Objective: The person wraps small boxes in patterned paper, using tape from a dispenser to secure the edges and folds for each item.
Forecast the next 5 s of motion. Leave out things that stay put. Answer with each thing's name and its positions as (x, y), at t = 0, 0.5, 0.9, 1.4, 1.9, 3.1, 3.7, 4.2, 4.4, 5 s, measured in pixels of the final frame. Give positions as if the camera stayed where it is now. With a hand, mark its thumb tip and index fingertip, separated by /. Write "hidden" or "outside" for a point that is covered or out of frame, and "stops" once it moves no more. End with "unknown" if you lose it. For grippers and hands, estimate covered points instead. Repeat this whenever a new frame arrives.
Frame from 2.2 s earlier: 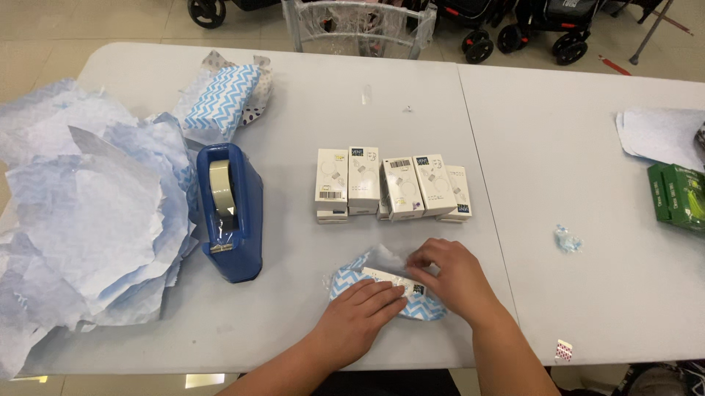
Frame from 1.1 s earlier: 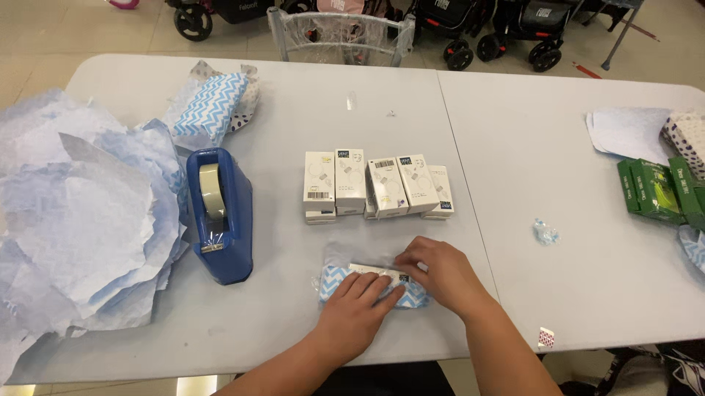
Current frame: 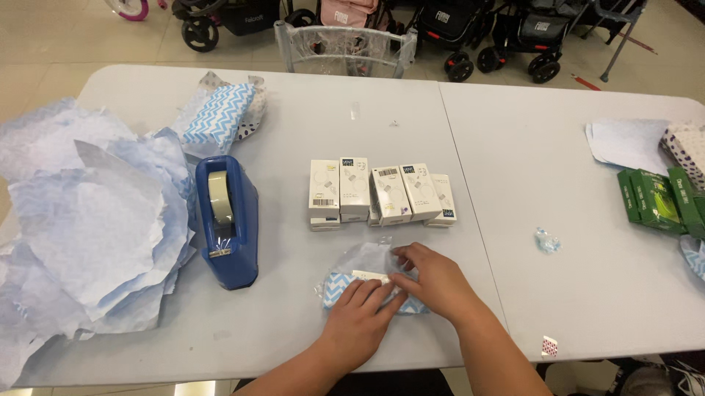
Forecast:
small box in blue chevron paper: (377, 288) (378, 286) (375, 286) (381, 288) (376, 286) (358, 274) (354, 267) stops
left hand: (385, 309)/(404, 293) (382, 304)/(402, 291) (384, 298)/(393, 290) (382, 306)/(384, 286) (376, 301)/(380, 289) (369, 308)/(365, 270) (365, 298)/(367, 266) (368, 298)/(367, 267) (371, 310)/(369, 268) (375, 305)/(371, 264)
right hand: (394, 276)/(394, 254) (398, 267)/(399, 269) (400, 285)/(398, 281) (401, 296)/(397, 289) (401, 302)/(394, 291) (379, 294)/(383, 277) (379, 290)/(391, 290) (377, 300)/(375, 299) (383, 308)/(374, 302) (375, 311)/(383, 311)

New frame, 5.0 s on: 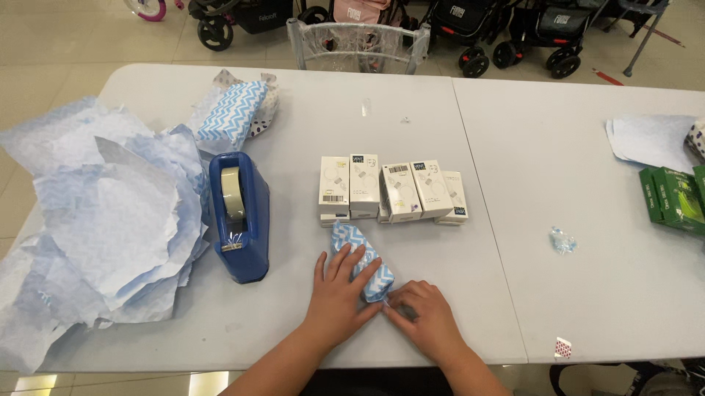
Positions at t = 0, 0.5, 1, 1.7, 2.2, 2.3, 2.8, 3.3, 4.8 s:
small box in blue chevron paper: (362, 263) (365, 263) (363, 262) (357, 258) (357, 264) (360, 264) (360, 275) (342, 265) (347, 259)
left hand: (383, 304)/(379, 263) (386, 297)/(377, 263) (383, 295)/(379, 263) (374, 293)/(365, 263) (366, 310)/(366, 262) (364, 306)/(364, 266) (353, 291)/(355, 259) (343, 300)/(333, 258) (345, 294)/(345, 270)
right hand: (383, 309)/(391, 310) (393, 315)/(395, 310) (391, 296)/(393, 296) (368, 288)/(363, 281) (374, 271)/(372, 262) (367, 289)/(366, 262) (387, 277)/(376, 252) (363, 284)/(354, 265) (365, 302)/(359, 297)

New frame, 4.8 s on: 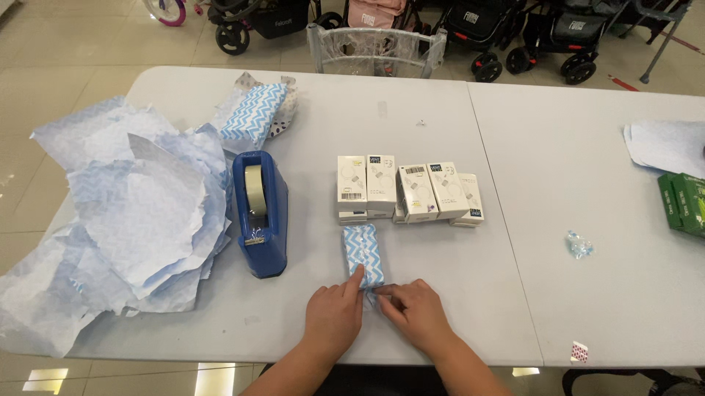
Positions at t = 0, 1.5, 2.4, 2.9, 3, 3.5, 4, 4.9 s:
small box in blue chevron paper: (362, 257) (362, 257) (335, 267) (327, 251) (329, 255) (330, 256) (330, 256) (329, 264)
left hand: (360, 292)/(360, 268) (356, 288)/(363, 269) (351, 290)/(352, 272) (333, 298)/(326, 293) (331, 295)/(328, 285) (331, 294)/(334, 274) (328, 295)/(331, 277) (337, 298)/(335, 281)
right hand: (380, 299)/(374, 295) (364, 310)/(375, 297) (301, 270)/(297, 249) (254, 226)/(257, 232) (251, 234)/(255, 241) (251, 248)/(258, 258) (261, 246)/(271, 258) (340, 302)/(342, 303)

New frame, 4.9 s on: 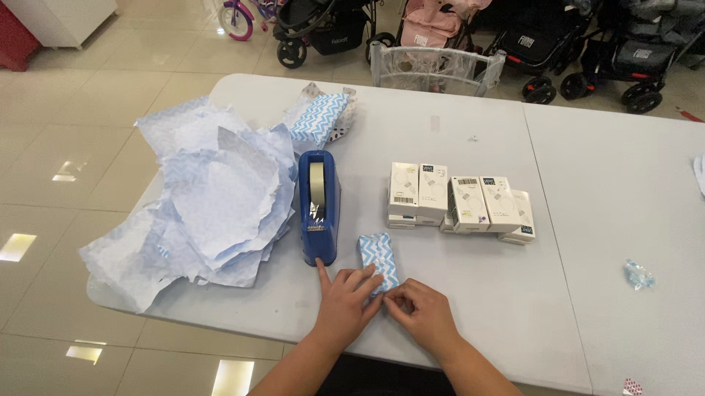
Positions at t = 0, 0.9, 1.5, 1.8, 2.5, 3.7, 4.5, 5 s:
small box in blue chevron paper: (379, 263) (378, 264) (392, 275) (496, 285) (562, 225) stops
sheet of blue chevron wrapping paper: (224, 200) (224, 200) (224, 200) (224, 200) (224, 200) (224, 200) (379, 238) (414, 283)
left hand: (383, 296)/(383, 280) (388, 295)/(380, 285) (386, 300)/(392, 283) (386, 304)/(390, 294) (388, 302)/(392, 299) (285, 225)/(272, 207) (396, 290)/(407, 268) (351, 284)/(382, 271)
right hand: (386, 301)/(389, 301) (393, 284)/(408, 294) (385, 298)/(396, 264) (505, 299)/(506, 275) (560, 227)/(583, 227) (502, 265)/(507, 293) (499, 268)/(489, 289) (495, 213)/(515, 199)

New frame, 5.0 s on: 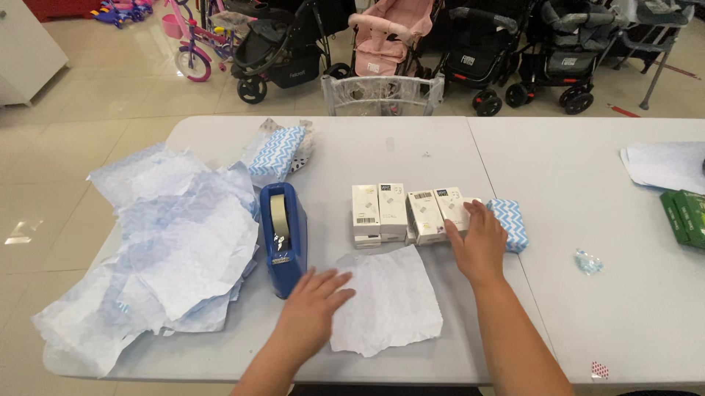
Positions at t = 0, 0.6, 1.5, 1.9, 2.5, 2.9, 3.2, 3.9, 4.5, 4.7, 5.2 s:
small white product box: (453, 209) (475, 216) (406, 305) (414, 307) (412, 310) (413, 310) (411, 308) (408, 308) (350, 311) (348, 302) (349, 297)
sheet of blue chevron wrapping paper: (384, 299) (403, 299) (408, 299) (414, 304) (413, 306) (413, 306) (411, 306) (408, 309) (351, 311) (350, 302) (351, 297)
left hand: (324, 310)/(352, 292) (377, 336)/(388, 344) (394, 332)/(395, 339) (393, 316)/(384, 298) (389, 300)/(378, 301) (403, 331)/(405, 316) (396, 329)/(408, 316) (405, 319)/(405, 310) (351, 321)/(351, 311) (343, 321)/(344, 308) (339, 315)/(341, 306)
right hand: (449, 222)/(466, 207) (473, 235)/(492, 216) (426, 327)/(415, 295) (431, 309)/(420, 300) (437, 316)/(451, 312) (422, 282)/(421, 266) (411, 275)/(409, 273) (419, 334)/(415, 317) (303, 269)/(302, 260) (284, 253)/(286, 256) (279, 269)/(295, 284)

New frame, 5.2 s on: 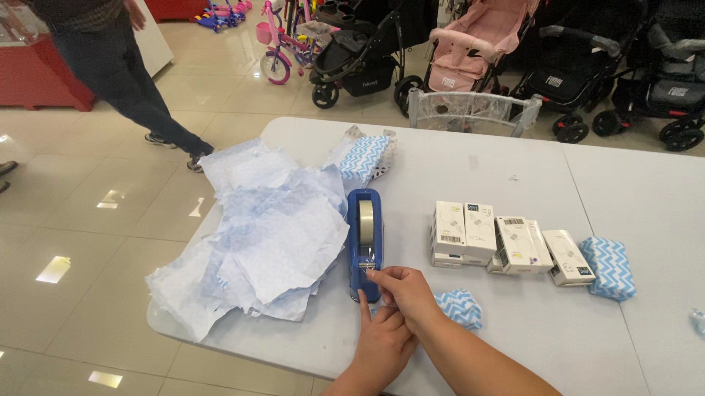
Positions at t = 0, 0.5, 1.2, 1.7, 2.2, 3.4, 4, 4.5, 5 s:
small white product box: (433, 311) (434, 310) (425, 310) (444, 315) (454, 323) (459, 320) stops
sheet of blue chevron wrapping paper: (433, 311) (434, 310) (425, 310) (444, 315) (454, 323) (459, 320) stops
left hand: (418, 327)/(420, 319) (420, 332)/(418, 329) (423, 331)/(424, 320) (444, 359)/(447, 340) (468, 360)/(467, 339) (454, 362)/(465, 342) (451, 368)/(442, 376) (463, 357)/(470, 335) (462, 362)/(470, 335)
right hand: (367, 271)/(381, 289) (372, 281)/(386, 291) (430, 323)/(441, 329) (465, 318)/(471, 325) (472, 364)/(483, 359) (465, 362)/(470, 340) (460, 355)/(464, 345) (478, 369)/(477, 353) (470, 374)/(474, 374)

